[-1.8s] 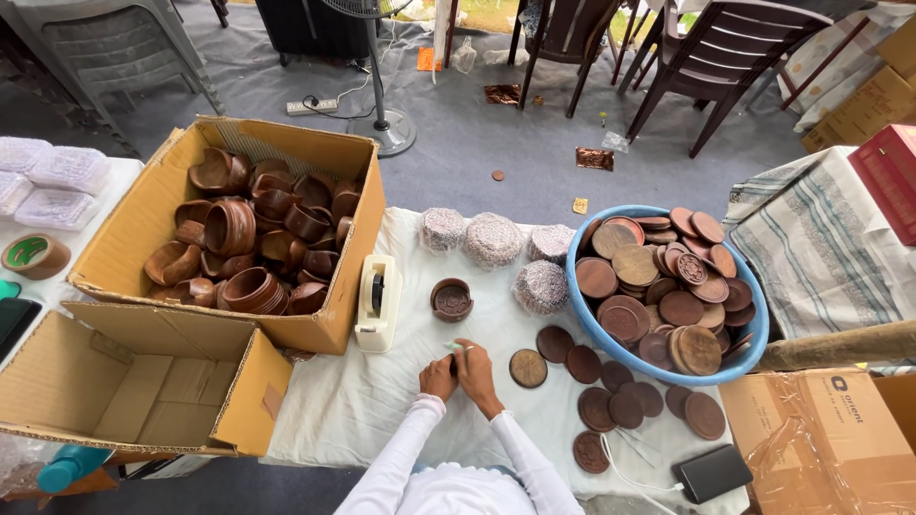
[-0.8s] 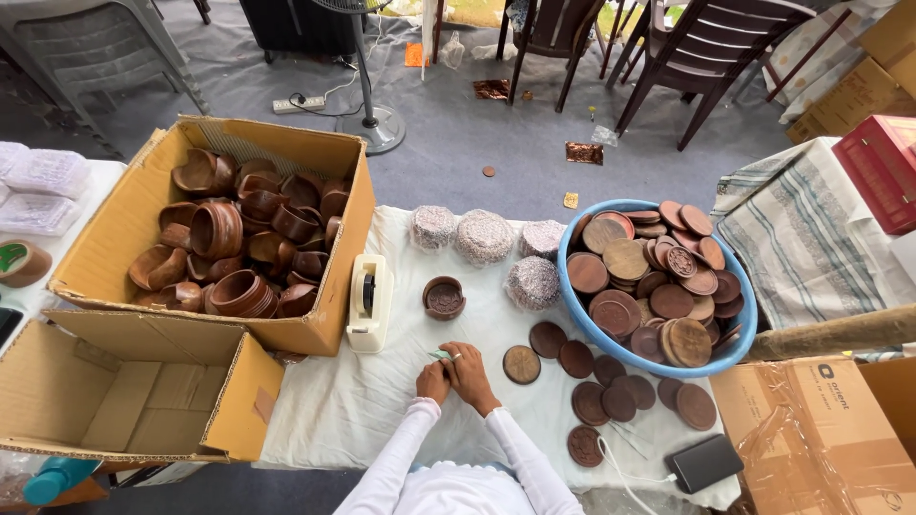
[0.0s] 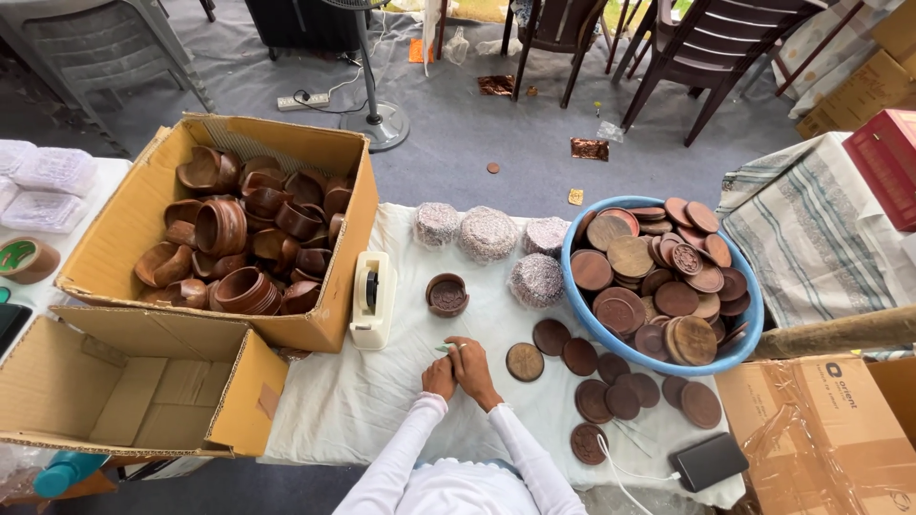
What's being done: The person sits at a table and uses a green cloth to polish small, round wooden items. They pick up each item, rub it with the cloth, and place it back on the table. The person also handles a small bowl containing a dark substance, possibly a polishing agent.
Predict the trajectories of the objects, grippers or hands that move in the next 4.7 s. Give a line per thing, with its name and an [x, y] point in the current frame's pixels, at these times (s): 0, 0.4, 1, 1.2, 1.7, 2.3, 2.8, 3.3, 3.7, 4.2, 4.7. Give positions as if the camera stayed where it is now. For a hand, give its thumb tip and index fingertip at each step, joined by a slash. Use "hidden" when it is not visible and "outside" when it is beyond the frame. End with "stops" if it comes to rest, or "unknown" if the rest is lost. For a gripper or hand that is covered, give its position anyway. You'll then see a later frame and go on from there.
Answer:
green cloth: [448, 348] [466, 342] [475, 356] [474, 371] [474, 369] [474, 367] [523, 337] [496, 357] [485, 353] [474, 343] [454, 353]
dark reddish-brown carved wooden coaster: [456, 364] [459, 362] [461, 356] [447, 334] [450, 287] stops
light brown wooden coaster: [525, 362] [525, 362] [525, 362] [525, 362] [525, 362] [525, 362] [522, 358] [481, 375] [470, 357] [466, 360] [477, 358]
left hand: [456, 363]/[454, 365] [456, 362]/[455, 359] [460, 357]/[447, 353] [451, 333]/[431, 324] [451, 289]/[436, 275] [446, 306]/[438, 287] [439, 375]/[437, 348] [468, 364]/[461, 350] [453, 340]/[470, 345] [458, 361]/[464, 350] [431, 353]/[460, 350]
right hand: [451, 344]/[447, 339] [475, 338]/[470, 335] [481, 345]/[478, 344] [481, 355]/[482, 352] [481, 357]/[482, 352] [481, 355]/[483, 351] [520, 345]/[530, 336] [481, 368]/[508, 347] [477, 358]/[494, 334] [478, 365]/[476, 349] [449, 377]/[450, 351]

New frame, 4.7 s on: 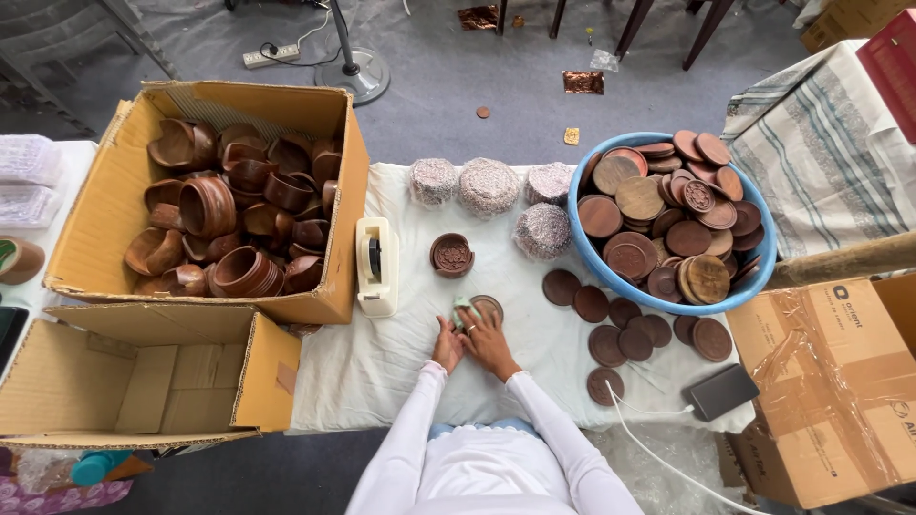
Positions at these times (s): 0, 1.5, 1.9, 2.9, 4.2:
light brown wooden coaster: [484, 312] [468, 317] [467, 315] stops
right hand: [458, 335]/[457, 309] [477, 336]/[464, 309] [478, 316]/[465, 299] [455, 316]/[458, 290] [462, 313]/[465, 288]

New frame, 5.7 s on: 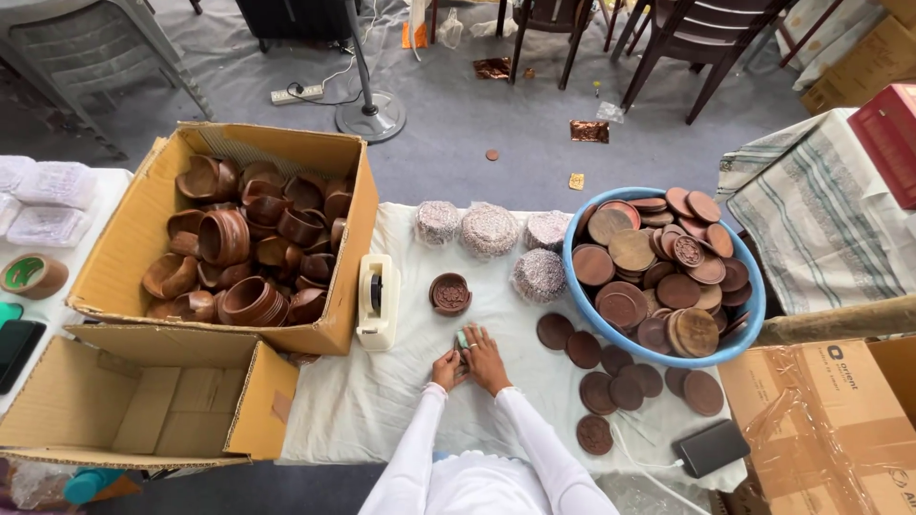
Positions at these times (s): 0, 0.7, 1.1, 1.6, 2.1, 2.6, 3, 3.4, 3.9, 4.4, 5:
green cloth: [462, 340] [457, 345] [480, 348] [477, 360] [461, 359] [473, 338] [484, 352] [462, 351] [476, 341] [473, 362] [455, 359]
right hand: [464, 349]/[464, 324] [463, 353]/[460, 329] [482, 354]/[479, 330] [482, 368]/[474, 344] [460, 366]/[453, 342] [469, 347]/[474, 323] [477, 365]/[480, 336] [454, 361]/[458, 332] [470, 350]/[478, 324] [472, 373]/[470, 346] [455, 369]/[449, 345]

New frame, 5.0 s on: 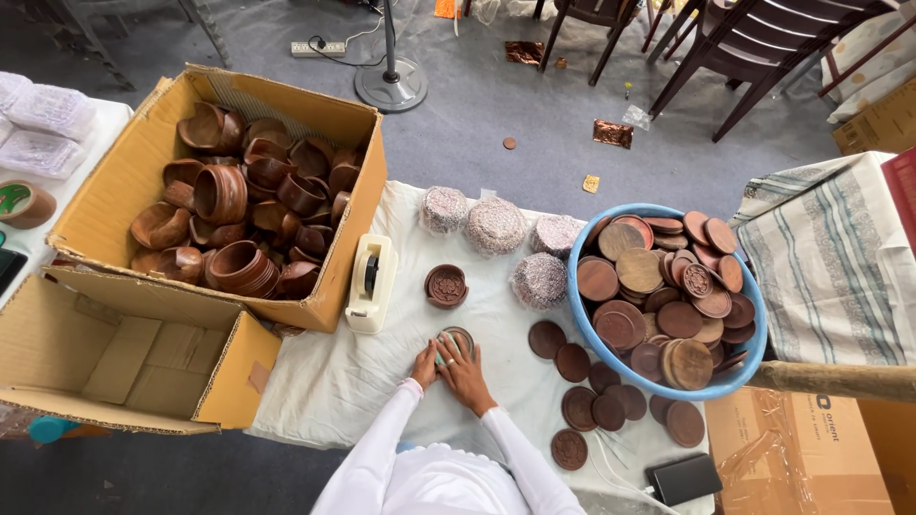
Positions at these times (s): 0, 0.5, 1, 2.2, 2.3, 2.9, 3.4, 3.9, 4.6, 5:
green cloth: [441, 353] [441, 334] [456, 340] [443, 350] [445, 361] [436, 337] [449, 332] [452, 357] [441, 339] [472, 335]
left hand: [432, 332]/[445, 331] [430, 334]/[447, 340] [435, 333]/[448, 337] [436, 330]/[450, 337] [442, 334]/[455, 340] [436, 324]/[458, 344] [436, 329]/[455, 341] [450, 338]/[455, 338] [445, 349]/[444, 346] [455, 350]/[447, 339]
right hand: [439, 364]/[437, 338] [437, 343]/[445, 318] [456, 350]/[459, 325] [437, 361]/[439, 332] [442, 373]/[445, 343] [436, 352]/[435, 327] [443, 341]/[451, 315] [449, 367]/[451, 339] [448, 350]/[437, 325] [471, 337]/[468, 323]

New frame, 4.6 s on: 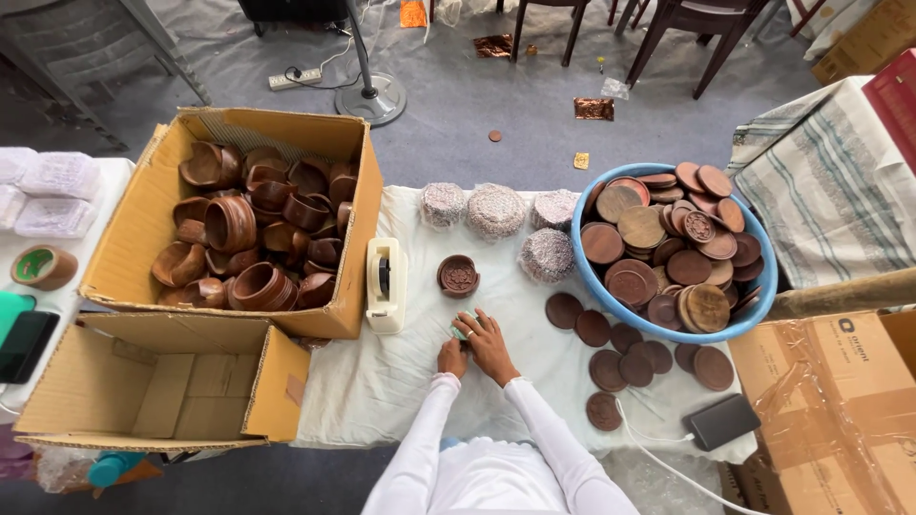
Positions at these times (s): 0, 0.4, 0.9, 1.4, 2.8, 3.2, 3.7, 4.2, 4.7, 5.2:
green cloth: [459, 330] [489, 322] [464, 327] [472, 320] [494, 349] [464, 335] [486, 324] [468, 335] [469, 328] [468, 323]
right hand: [468, 341]/[453, 318] [488, 325]/[482, 312] [473, 340]/[458, 313] [472, 333]/[475, 307] [493, 333]/[492, 321] [476, 342]/[460, 326] [484, 329]/[480, 312] [478, 338]/[464, 321] [479, 337]/[468, 318] [478, 332]/[474, 311]

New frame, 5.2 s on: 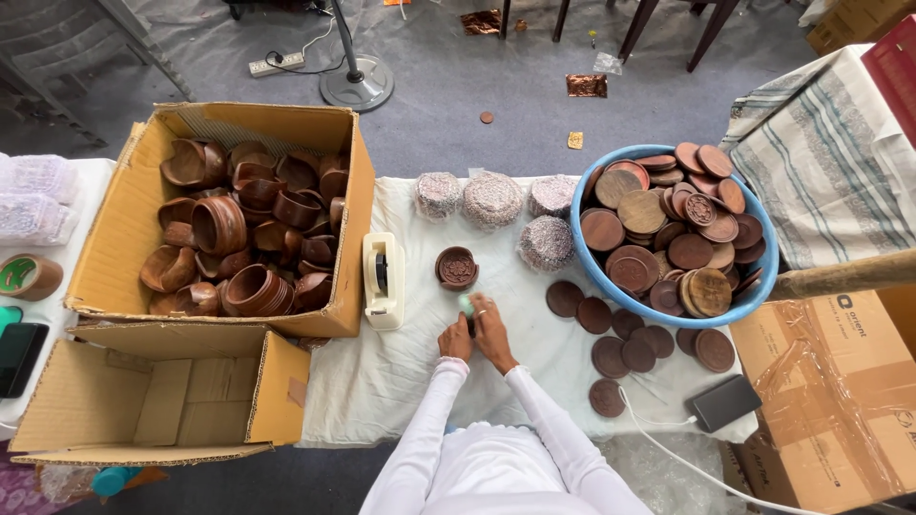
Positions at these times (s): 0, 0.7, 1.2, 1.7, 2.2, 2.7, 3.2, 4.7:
green cloth: [467, 305] [472, 306] [491, 321] [465, 315] [487, 304] [484, 304] [469, 310] [451, 313]
right hand: [477, 313]/[472, 292] [487, 314]/[472, 300] [495, 310]/[490, 296] [475, 325]/[464, 305] [494, 312]/[486, 293] [488, 308]/[483, 291] [479, 315]/[469, 300] [461, 324]/[455, 305]

